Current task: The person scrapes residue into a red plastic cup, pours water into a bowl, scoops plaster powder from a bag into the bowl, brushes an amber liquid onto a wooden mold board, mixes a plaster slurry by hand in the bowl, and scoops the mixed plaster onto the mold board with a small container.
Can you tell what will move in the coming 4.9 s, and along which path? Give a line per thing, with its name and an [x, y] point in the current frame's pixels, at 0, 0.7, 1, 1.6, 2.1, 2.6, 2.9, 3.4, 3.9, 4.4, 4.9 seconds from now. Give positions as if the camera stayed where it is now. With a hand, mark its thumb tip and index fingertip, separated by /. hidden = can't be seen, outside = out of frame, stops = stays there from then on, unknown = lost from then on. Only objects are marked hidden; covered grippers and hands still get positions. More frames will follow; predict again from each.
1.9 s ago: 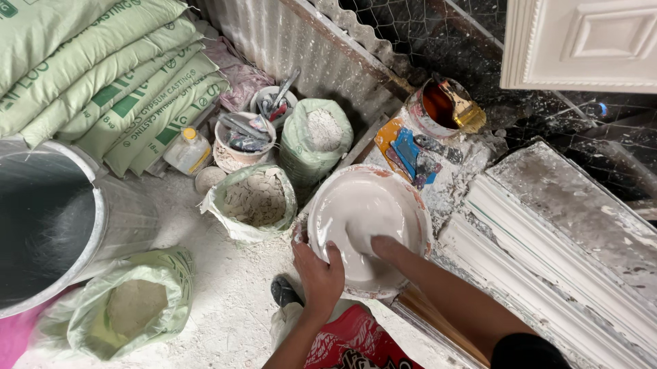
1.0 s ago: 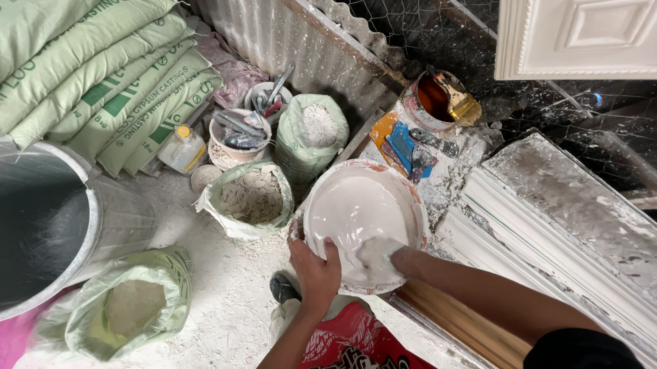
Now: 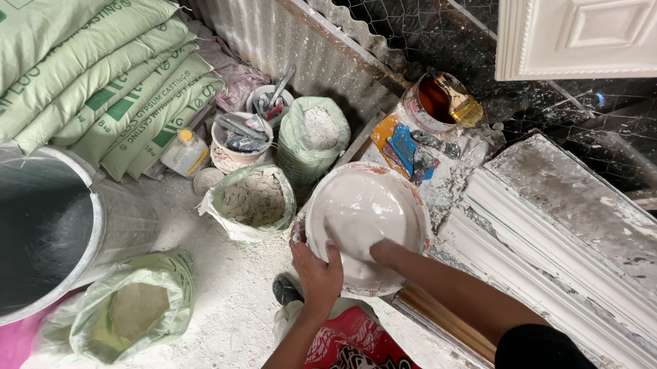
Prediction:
white plastic mixing bowl: [369, 228] [367, 229] [367, 229] [367, 229] [366, 229] [365, 229] [366, 228] [365, 229] [363, 229] [352, 226] [374, 230]
left hand: [332, 242]/[296, 231] [333, 242]/[300, 232] [333, 246]/[299, 236] [332, 246]/[305, 235] [332, 243]/[299, 235] [330, 244]/[293, 237] [330, 244]/[291, 237] [329, 244]/[294, 233] [327, 246]/[296, 228] [305, 241]/[271, 226] [414, 262]/[397, 251]
right hand: [340, 246]/[341, 238] [366, 261]/[364, 252] [341, 240]/[341, 231] [348, 247]/[347, 238] [358, 265]/[359, 258] [336, 261]/[339, 255] [329, 242]/[331, 234] [364, 270]/[362, 263] [349, 237]/[347, 233] [333, 222]/[334, 222] [441, 298]/[437, 292]

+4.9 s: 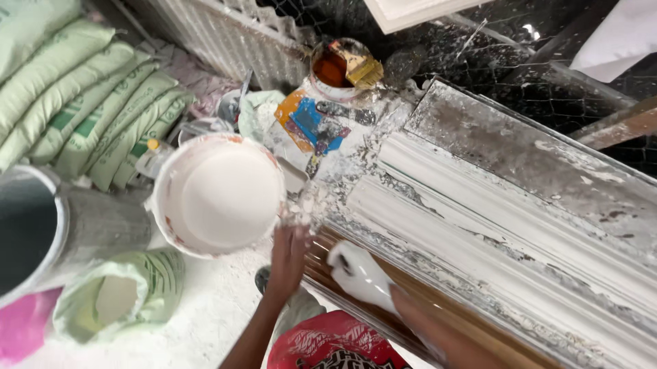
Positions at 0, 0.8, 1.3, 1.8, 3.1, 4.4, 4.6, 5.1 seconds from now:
small rectangular white scoop container: [293, 176] [308, 162] [216, 181] [147, 193] [141, 303] [220, 182] [236, 181] [240, 183]
left hand: [293, 230]/[292, 223] [293, 172]/[296, 167] [211, 190]/[195, 171] [83, 208]/[128, 188] [95, 340]/[130, 315] [220, 197]/[204, 177] [238, 200]/[230, 173] [245, 201]/[245, 183]
right hand: [335, 267]/[331, 261] [411, 300]/[407, 297] [378, 298]/[374, 294] [337, 307]/[335, 299] [281, 264]/[284, 265] [298, 295]/[299, 280] [298, 298]/[299, 285] [318, 311]/[320, 299]

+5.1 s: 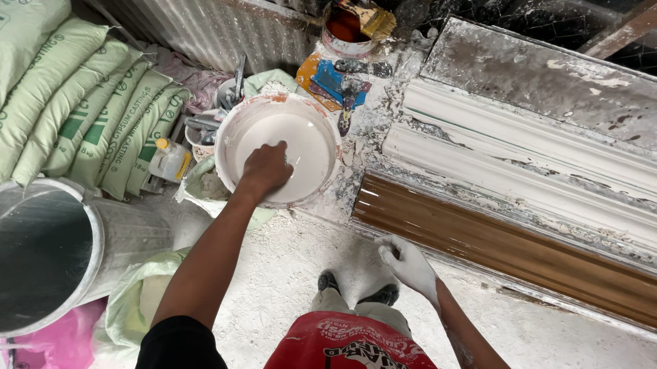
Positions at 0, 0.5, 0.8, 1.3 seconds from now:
small rectangular white scoop container: [282, 147] [284, 150] [281, 137] [364, 167]
left hand: [288, 165]/[283, 149] [263, 153]/[266, 143] [255, 135]/[262, 132] [338, 162]/[343, 161]
right hand: [380, 251]/[377, 242] [404, 247]/[398, 241] [415, 247]/[407, 241] [456, 266]/[447, 260]

